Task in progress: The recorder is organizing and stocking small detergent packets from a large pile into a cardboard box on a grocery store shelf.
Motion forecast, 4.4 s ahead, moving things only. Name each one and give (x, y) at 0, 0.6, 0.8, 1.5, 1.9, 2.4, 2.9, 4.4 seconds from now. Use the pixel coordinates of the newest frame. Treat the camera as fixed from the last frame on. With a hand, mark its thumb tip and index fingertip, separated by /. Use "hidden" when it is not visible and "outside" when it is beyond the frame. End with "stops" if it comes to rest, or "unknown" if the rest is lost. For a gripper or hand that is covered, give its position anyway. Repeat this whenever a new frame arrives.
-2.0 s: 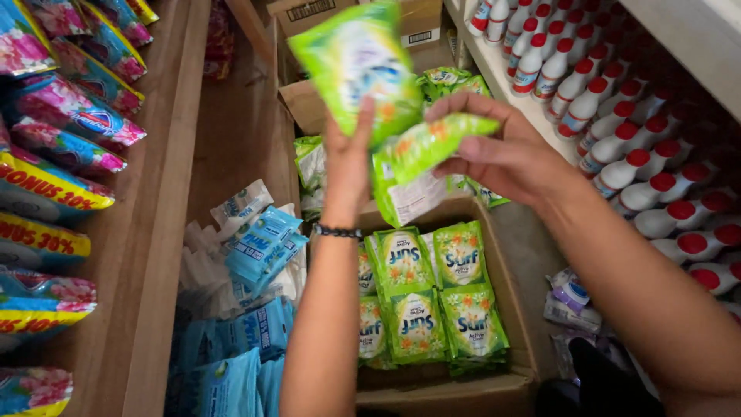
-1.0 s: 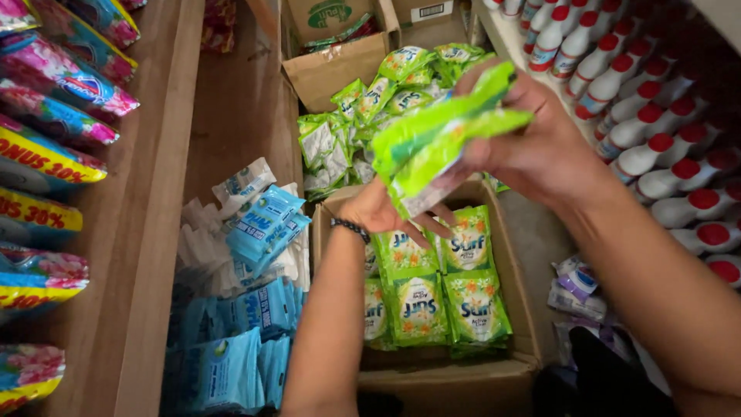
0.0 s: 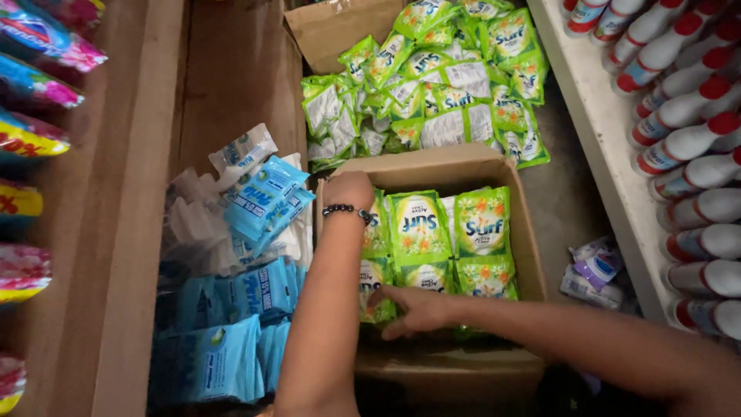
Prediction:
green Surf detergent sachet strip: (373, 261) (389, 269) (401, 270) outside stops
green Surf detergent sachet strip: (454, 127) (454, 127) (454, 127) (454, 127) (463, 149) (460, 137) (468, 116) (609, 138)
left hand: (359, 183)/(359, 185) (363, 194)/(363, 191) (369, 196)/(366, 192) (416, 196)/(395, 168) (410, 167)/(398, 163) (425, 158)/(418, 163) (479, 146)/(476, 156) (489, 75)/(525, 83)
right hand: (386, 339)/(371, 309) (404, 274)/(392, 234) (403, 256)/(403, 238) (454, 178)/(450, 176) (453, 188)/(448, 181) (442, 152)/(443, 146) (468, 106)/(463, 120) (613, 57)/(590, 42)

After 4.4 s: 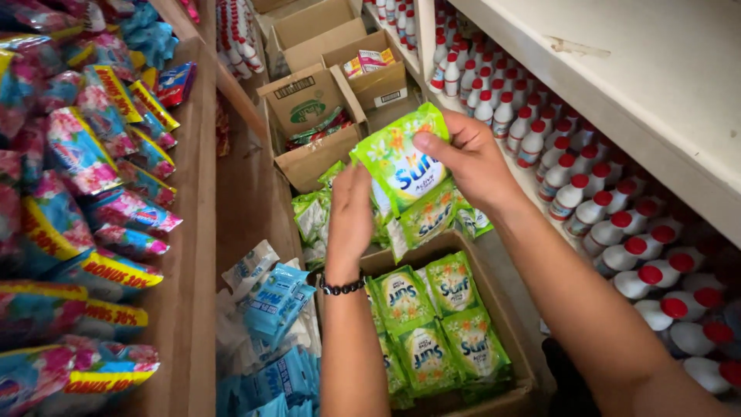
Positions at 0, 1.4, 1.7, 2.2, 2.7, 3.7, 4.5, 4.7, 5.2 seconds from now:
green Surf detergent sachet strip: (411, 180) (301, 173) (293, 196) (348, 172) (413, 155) (413, 226) (455, 309) (457, 305) (451, 310)
left hand: (364, 162)/(391, 161) (254, 160)/(225, 146) (210, 185)/(178, 178) (317, 159)/(289, 142) (405, 185)/(380, 143) (385, 216)/(387, 202) (447, 279)/(435, 249) (452, 278)/(438, 252) (408, 223)/(402, 223)
right hand: (416, 141)/(405, 136) (408, 249)/(407, 246) (425, 208)/(418, 203) (468, 119)/(412, 140) (430, 126)/(443, 93) (432, 241)/(414, 198) (468, 334)/(463, 328) (465, 335)/(465, 333) (458, 221)/(448, 213)

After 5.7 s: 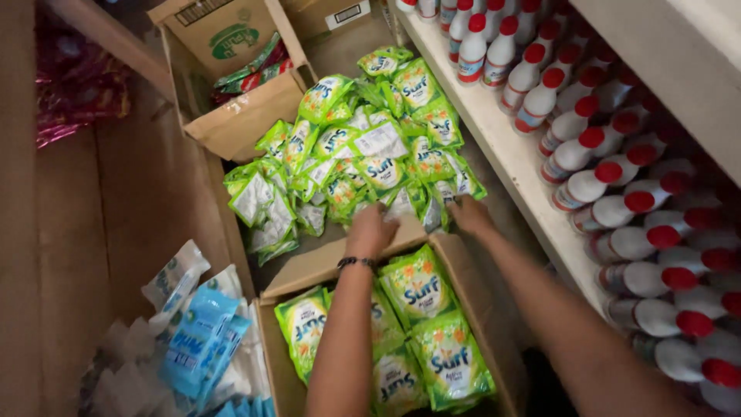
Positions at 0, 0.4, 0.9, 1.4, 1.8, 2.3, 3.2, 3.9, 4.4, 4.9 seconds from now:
left hand: (396, 221)/(385, 209) (434, 213)/(421, 204) (400, 171)/(396, 161) (400, 200)/(387, 139) (432, 250)/(447, 207) (231, 228)/(194, 155) (335, 199)/(298, 133) (25, 221)/outside (16, 234)/outside (335, 179)/(299, 121)
right hand: (449, 205)/(455, 202) (436, 207)/(438, 217) (413, 157)/(416, 147) (517, 155)/(487, 110) outside/(696, 76) (383, 240)/(349, 188) (387, 142)/(361, 129) (403, 296)/(385, 286) (425, 233)/(400, 207) (422, 162)/(410, 115)

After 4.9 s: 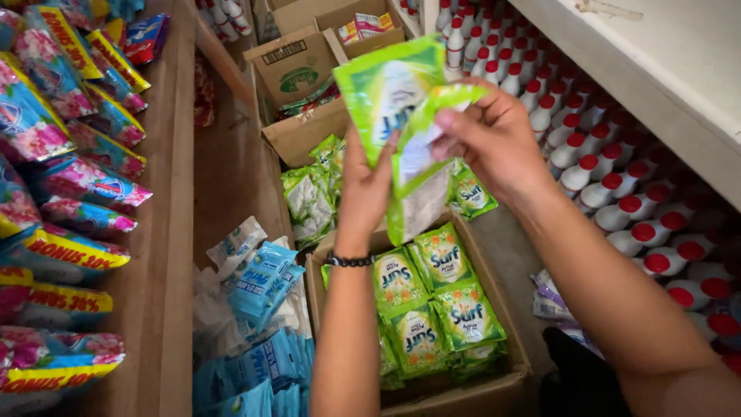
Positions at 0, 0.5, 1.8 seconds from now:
green Surf detergent sachet strip: (408, 139) (427, 141) (411, 178)
left hand: (394, 138)/(378, 107) (418, 156)/(408, 112) (367, 127)/(378, 129)
right hand: (446, 120)/(441, 100) (453, 109)/(458, 89) (408, 151)/(403, 132)

